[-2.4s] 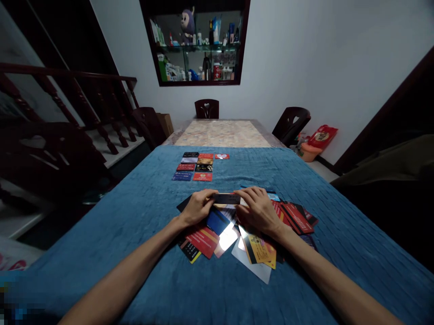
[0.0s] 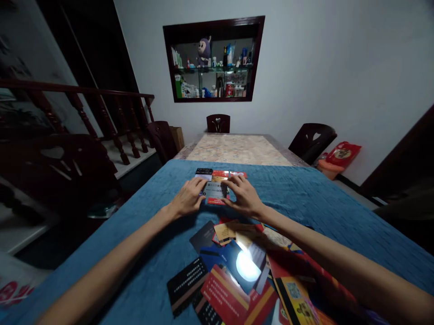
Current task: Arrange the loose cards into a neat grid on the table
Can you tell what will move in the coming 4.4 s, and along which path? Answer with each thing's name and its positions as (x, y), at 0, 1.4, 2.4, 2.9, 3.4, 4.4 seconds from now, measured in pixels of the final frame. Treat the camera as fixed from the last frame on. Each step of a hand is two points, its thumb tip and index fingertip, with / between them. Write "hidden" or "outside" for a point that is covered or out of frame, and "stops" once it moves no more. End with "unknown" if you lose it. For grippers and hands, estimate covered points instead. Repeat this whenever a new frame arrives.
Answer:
silver-grey card: (214, 190) (202, 177) (206, 178) stops
golden-yellow card: (227, 231) (227, 231) (227, 231) (227, 231) (227, 231) (248, 228)
left hand: (203, 196)/(211, 182) (196, 180)/(198, 180) (198, 178)/(201, 179) (220, 193)/(223, 196) (240, 223)/(243, 222) (246, 244)/(243, 237)
right hand: (223, 198)/(220, 183) (209, 181)/(211, 180) (217, 179)/(215, 179) (237, 194)/(234, 195) (257, 218)/(255, 219) (253, 232)/(252, 233)

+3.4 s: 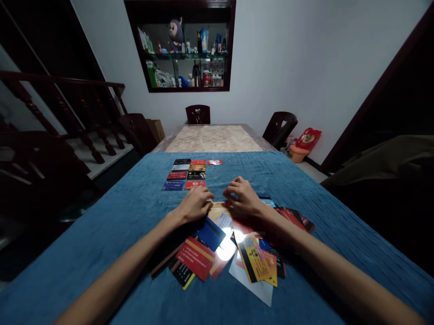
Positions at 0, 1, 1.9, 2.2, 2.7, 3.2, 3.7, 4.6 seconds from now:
golden-yellow card: (218, 211) (219, 206) (218, 201) (221, 200) (221, 197) (218, 196) (219, 195) (218, 200)
left hand: (211, 202)/(214, 202) (216, 218)/(214, 214) (210, 200)/(211, 200) (208, 204)/(209, 205) (215, 210)/(218, 197) (213, 201)/(212, 199) (211, 193)/(205, 203) (206, 202)/(213, 199)
right hand: (226, 197)/(224, 198) (223, 208)/(222, 210) (228, 195)/(222, 192) (228, 192)/(223, 191) (227, 191)/(222, 189) (226, 198)/(223, 192) (228, 195)/(225, 195) (229, 203)/(222, 196)

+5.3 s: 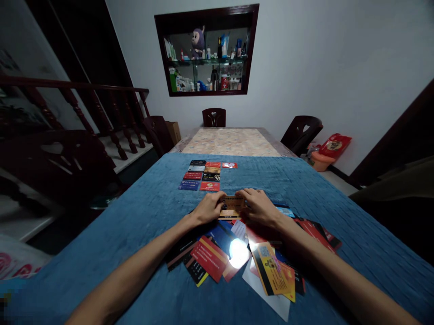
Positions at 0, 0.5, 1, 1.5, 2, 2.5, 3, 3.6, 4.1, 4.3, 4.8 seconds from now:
golden-yellow card: (233, 203) (231, 200) (232, 197) (232, 196) (228, 197) (203, 193) (184, 194) (181, 196) stops
left hand: (221, 204)/(228, 202) (220, 200)/(227, 196) (220, 198)/(227, 191) (220, 201)/(226, 189) (217, 202)/(225, 187) (193, 197)/(201, 184) (179, 198)/(184, 188) (177, 199)/(181, 194) (177, 199)/(179, 196) (177, 199)/(179, 197) (179, 195)/(182, 193)
right hand: (244, 208)/(235, 198) (243, 206)/(234, 191) (242, 202)/(236, 191) (242, 201)/(237, 189) (236, 204)/(234, 191) (215, 200)/(211, 186) (196, 200)/(196, 194) (192, 200)/(193, 198) (191, 201)/(192, 198) (190, 202)/(191, 199) (197, 200)/(195, 194)

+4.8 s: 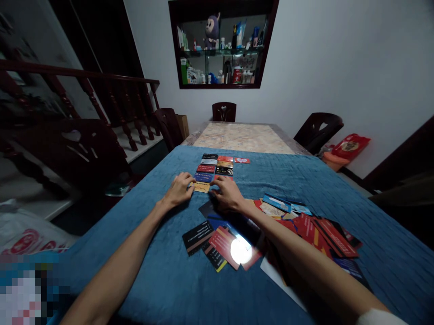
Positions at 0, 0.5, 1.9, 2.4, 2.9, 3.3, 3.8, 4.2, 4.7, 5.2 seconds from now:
dark blue card: (229, 226) (229, 226) (237, 227) (239, 223) (236, 211) (236, 207) (235, 206) (238, 207) (239, 209) (235, 205)
left hand: (194, 186)/(196, 184) (217, 198)/(223, 199) (225, 223)/(242, 222) (234, 229)/(246, 228) (235, 213)/(238, 216) (234, 211)/(236, 211) (227, 208)/(235, 199) (230, 209)/(241, 194) (229, 210)/(239, 198) (227, 210)/(232, 193)
right hand: (212, 191)/(209, 186) (240, 213)/(235, 211) (251, 234)/(243, 228) (254, 231)/(240, 228) (253, 218)/(247, 209) (252, 215)/(246, 213) (256, 211)/(248, 209) (258, 210)/(250, 209) (253, 211)/(244, 203) (246, 214)/(242, 197)

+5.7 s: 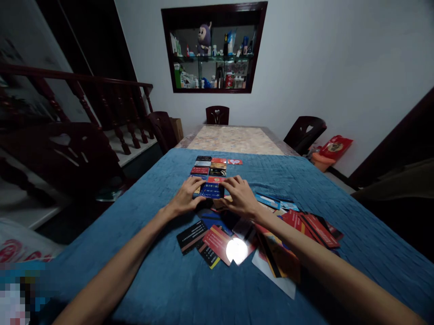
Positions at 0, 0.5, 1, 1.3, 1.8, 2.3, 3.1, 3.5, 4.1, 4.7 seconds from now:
dark blue card: (212, 190) (198, 178) stops
left hand: (204, 197)/(208, 182) (192, 182)/(195, 175) (190, 181)/(195, 177) (190, 181)/(195, 178) (190, 182)/(195, 178) (190, 181)/(195, 179) (192, 182)/(195, 184) (191, 195)/(194, 198) (196, 249)/(194, 236) (193, 246)/(197, 230)
right hand: (221, 199)/(218, 185) (207, 184)/(206, 175) (205, 183)/(204, 178) (204, 183)/(204, 179) (203, 184)/(203, 179) (203, 184)/(203, 178) (207, 197)/(203, 195) (200, 217)/(198, 215) (199, 243)/(197, 230) (204, 235)/(198, 226)

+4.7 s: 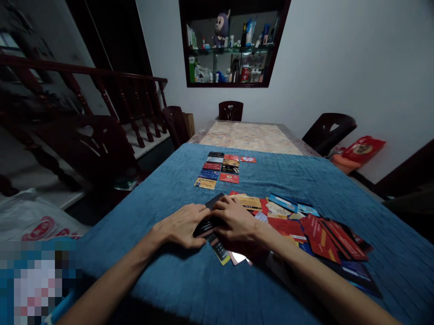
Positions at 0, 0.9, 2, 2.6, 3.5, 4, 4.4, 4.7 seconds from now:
black card with white text: (205, 227) (201, 218) (206, 210) (207, 208) (209, 204) (211, 198) (213, 193) (216, 185)
left hand: (205, 240)/(209, 225) (196, 229)/(197, 219) (198, 209)/(199, 210) (196, 206)/(200, 206) (197, 203)/(200, 201) (198, 207)/(204, 190) (202, 202)/(209, 183) (205, 192)/(212, 176)
right hand: (216, 230)/(209, 220) (212, 224)/(207, 217) (216, 210)/(208, 207) (218, 210)/(210, 202) (219, 206)/(212, 196) (222, 203)/(216, 190) (222, 198)/(219, 185) (223, 193)/(221, 178)

